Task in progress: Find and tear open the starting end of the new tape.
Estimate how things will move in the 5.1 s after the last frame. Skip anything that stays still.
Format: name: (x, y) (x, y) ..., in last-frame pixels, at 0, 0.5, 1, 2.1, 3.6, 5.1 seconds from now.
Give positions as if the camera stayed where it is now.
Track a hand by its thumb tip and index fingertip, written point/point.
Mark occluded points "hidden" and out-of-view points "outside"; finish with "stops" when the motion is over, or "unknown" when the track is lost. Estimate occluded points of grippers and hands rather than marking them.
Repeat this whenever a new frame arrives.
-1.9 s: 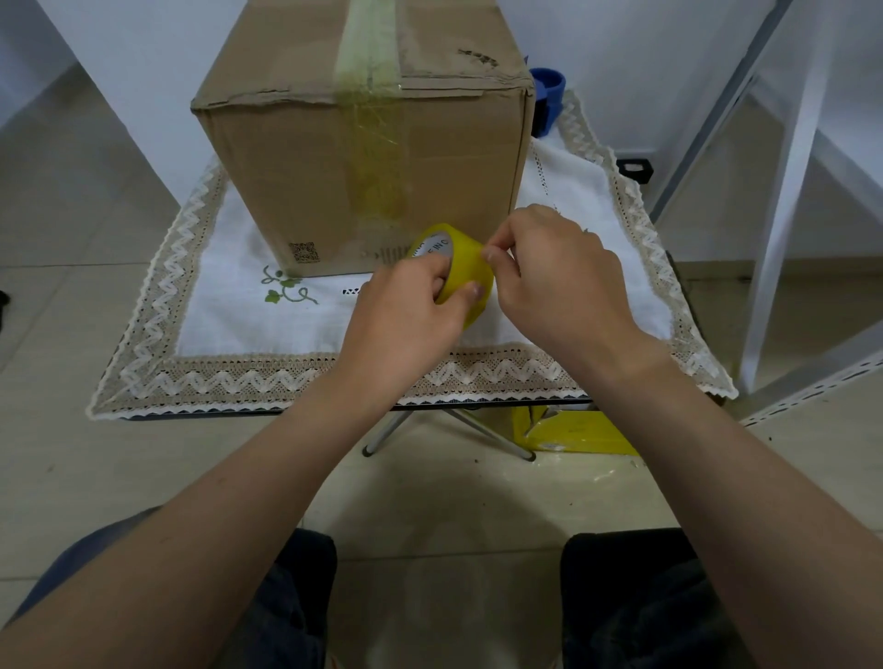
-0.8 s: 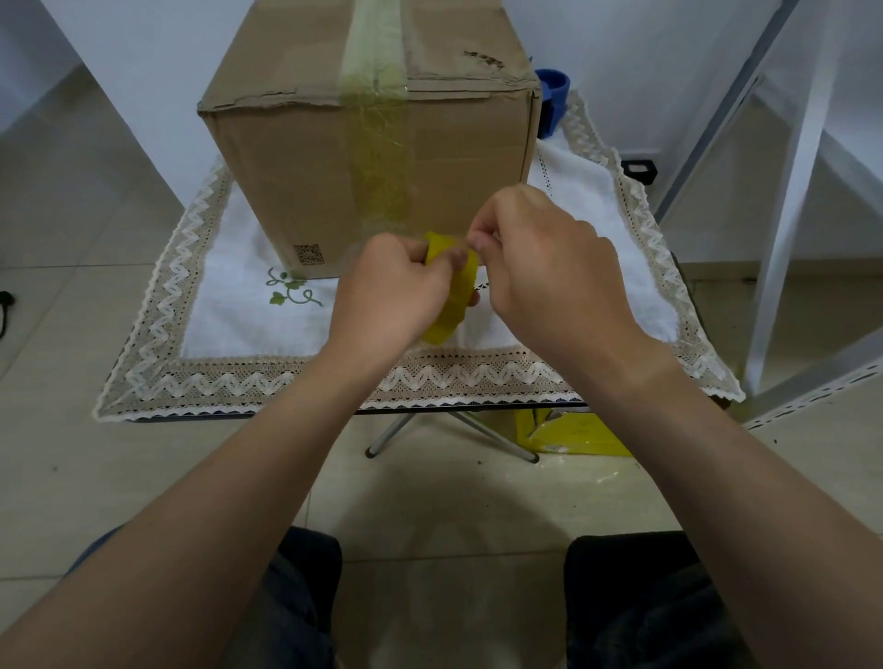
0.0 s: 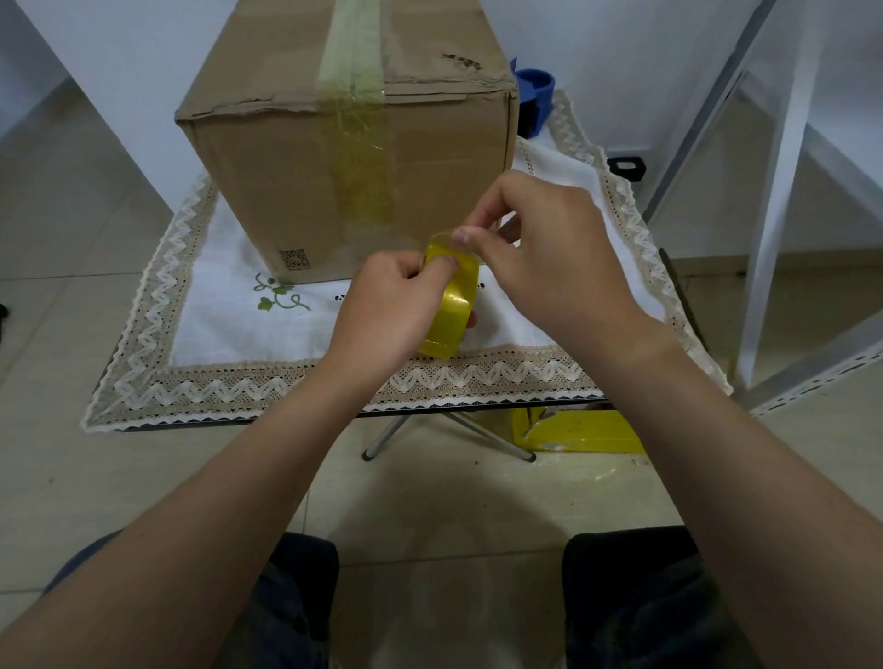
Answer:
yellow tape roll: (450, 297) (457, 295) (470, 303) (470, 308) (472, 305) (458, 307)
left hand: (453, 255)/(449, 295) (453, 234)/(443, 298) (454, 237)/(429, 220) (468, 240)/(457, 224) (457, 230)/(462, 230) (444, 230)/(450, 232)
right hand: (457, 226)/(474, 232) (465, 199)/(483, 207) (480, 216)/(495, 219) (472, 219)/(487, 219) (478, 225)/(491, 145) (459, 242)/(460, 229)

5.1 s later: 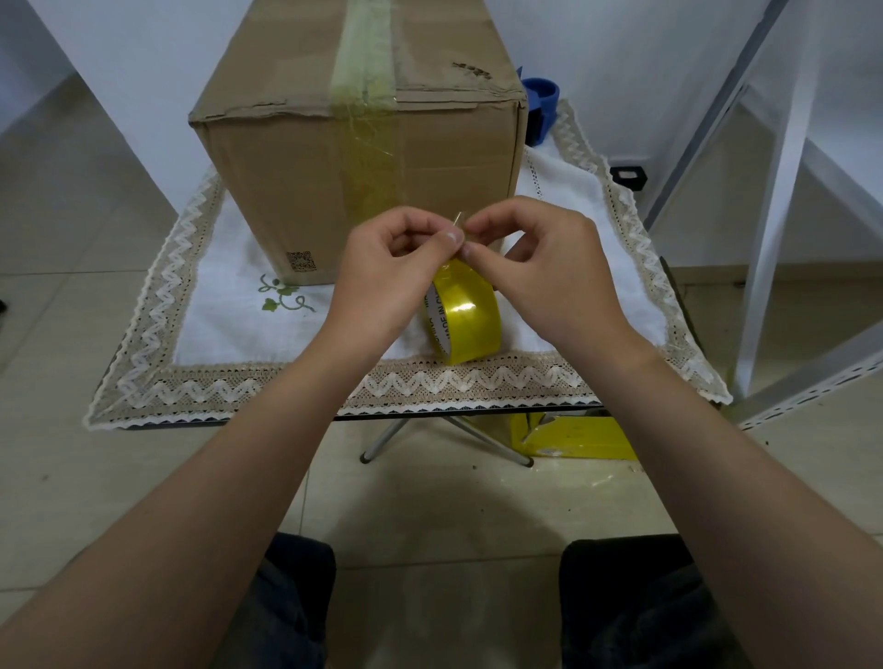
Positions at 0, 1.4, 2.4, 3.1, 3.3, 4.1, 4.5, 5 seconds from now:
yellow tape roll: (464, 312) (462, 311) (462, 312) (469, 305) (468, 306) (473, 305) (480, 304) (484, 274)
left hand: (451, 236)/(458, 237) (458, 241)/(450, 221) (448, 228)/(460, 214) (453, 226)/(466, 225) (459, 226)/(467, 221) (459, 225)/(463, 235) (446, 230)/(449, 284) (483, 270)/(489, 267)
right hand: (466, 248)/(467, 234) (467, 246)/(459, 237) (465, 240)/(460, 243) (474, 239)/(471, 243) (473, 237)/(470, 244) (466, 245)/(465, 249) (484, 240)/(487, 253) (491, 219)/(497, 225)

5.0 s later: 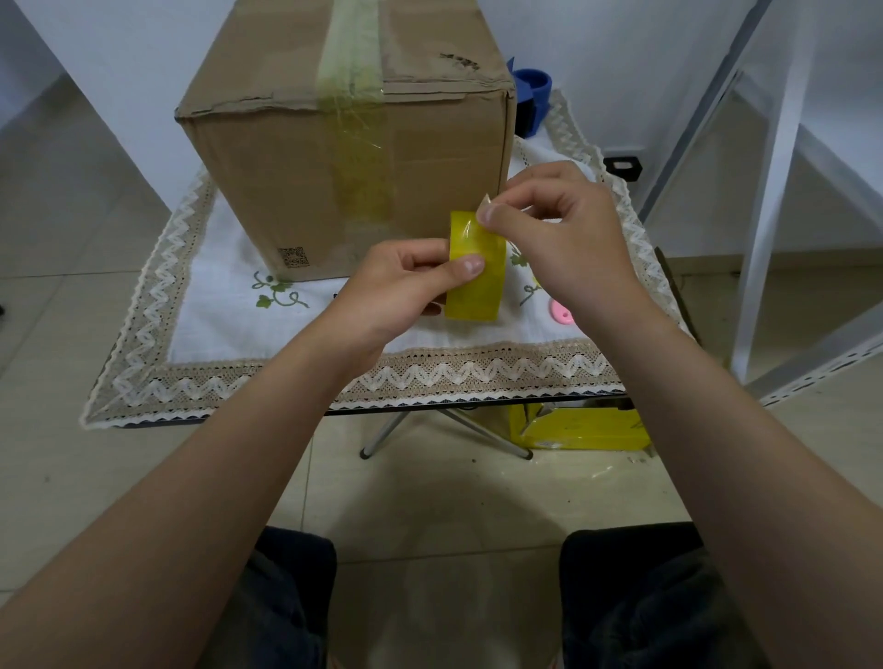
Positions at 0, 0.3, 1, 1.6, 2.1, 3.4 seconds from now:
yellow tape roll: (475, 266) (476, 259) (470, 251) (567, 215) (589, 230) (607, 223)
small pink box cutter: (561, 310) (561, 310) (561, 310) (561, 310) (561, 310) (522, 231)
left hand: (474, 262)/(481, 259) (472, 270)/(483, 258) (464, 242)/(469, 265) (476, 227)/(491, 240) (472, 249)/(491, 268) (436, 245)/(462, 258)
right hand: (482, 211)/(487, 216) (476, 213)/(484, 212) (472, 210)/(492, 212) (545, 196)/(572, 208) (577, 240)/(592, 252) (510, 238)/(525, 224)

